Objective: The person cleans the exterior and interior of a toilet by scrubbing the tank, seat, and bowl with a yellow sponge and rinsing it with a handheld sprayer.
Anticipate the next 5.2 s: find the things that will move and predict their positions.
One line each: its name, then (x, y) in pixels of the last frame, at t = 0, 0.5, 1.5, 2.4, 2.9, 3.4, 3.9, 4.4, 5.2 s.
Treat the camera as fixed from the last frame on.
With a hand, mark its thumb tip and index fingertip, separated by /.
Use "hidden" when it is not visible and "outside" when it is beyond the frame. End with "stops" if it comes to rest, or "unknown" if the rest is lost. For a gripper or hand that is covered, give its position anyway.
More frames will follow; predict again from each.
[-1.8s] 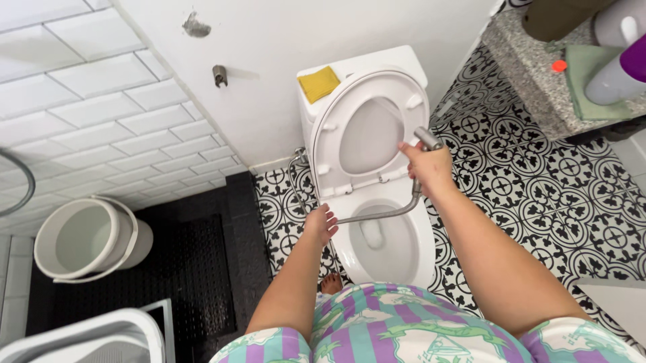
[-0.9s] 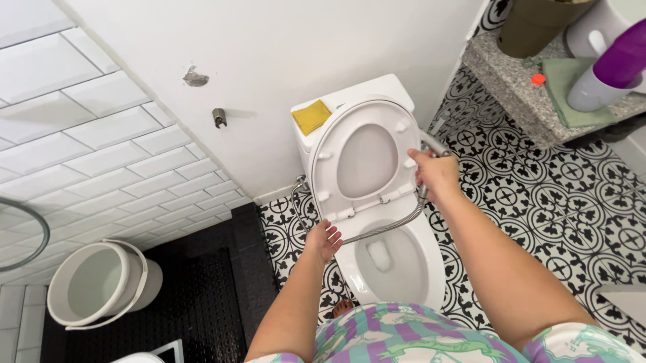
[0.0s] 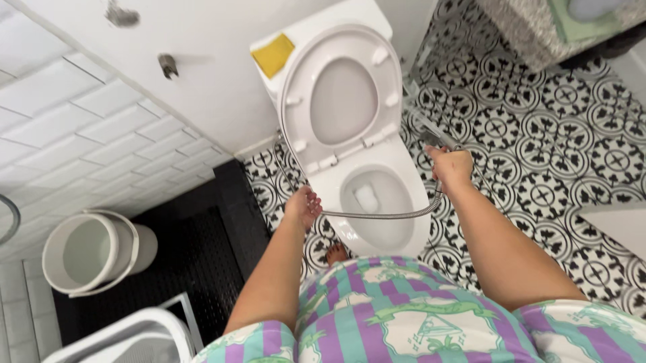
chrome handheld bidet sprayer with hose: (438, 144) (418, 187) (382, 242) (403, 284) (431, 275) (434, 282) (413, 303) (418, 297) (433, 278)
left hand: (308, 189)/(311, 191) (304, 212)/(307, 214) (297, 253)/(299, 255) (290, 265)/(290, 267) (315, 273)/(314, 275) (323, 292)/(322, 294) (337, 295)/(332, 297) (357, 300)/(351, 301) (370, 292)/(364, 293)
right hand: (427, 147)/(438, 155) (401, 192)/(406, 185) (375, 255)/(378, 243) (390, 287)/(400, 294) (414, 273)/(422, 284) (420, 275)/(424, 285) (402, 293)/(402, 298) (403, 287)/(402, 296) (420, 272)/(421, 278)

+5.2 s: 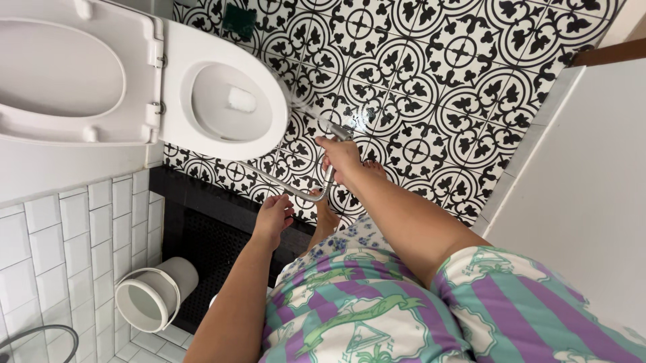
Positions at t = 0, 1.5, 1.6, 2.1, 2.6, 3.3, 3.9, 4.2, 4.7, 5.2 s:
chrome handheld bidet sprayer with hose: (337, 134) (314, 173) (307, 176) (285, 200) (256, 186) (207, 187) (196, 182) (180, 172) (183, 145) (213, 159)
left hand: (286, 197)/(287, 199) (271, 216)/(274, 217) (264, 225)/(268, 227) (272, 241)/(276, 239) (273, 236)/(280, 232) (260, 238)/(268, 234) (251, 237)/(256, 235) (241, 234)/(247, 231) stops
right hand: (318, 140)/(326, 145) (298, 183)/(307, 184) (294, 186)/(302, 186) (279, 202)/(292, 201) (258, 194)/(265, 185) (213, 197)/(220, 187) (200, 190)/(203, 179) (187, 181)/(190, 170) (193, 159)/(195, 144) (219, 174)/(227, 161)

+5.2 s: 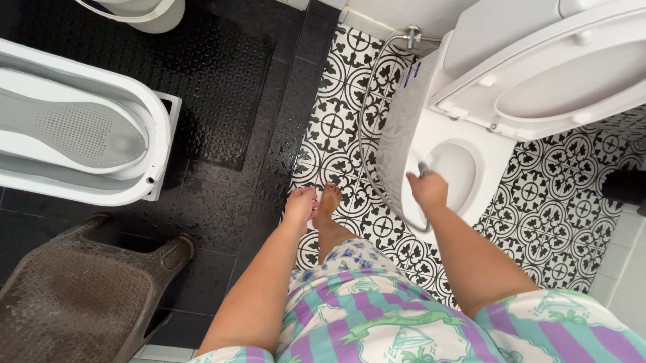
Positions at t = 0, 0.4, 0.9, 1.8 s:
chrome handheld bidet sprayer with hose: (424, 169) (411, 152) (416, 149) (433, 205)
right hand: (406, 174)/(419, 182) (400, 159)/(411, 162) (404, 156)/(417, 160) (415, 200)/(431, 197)

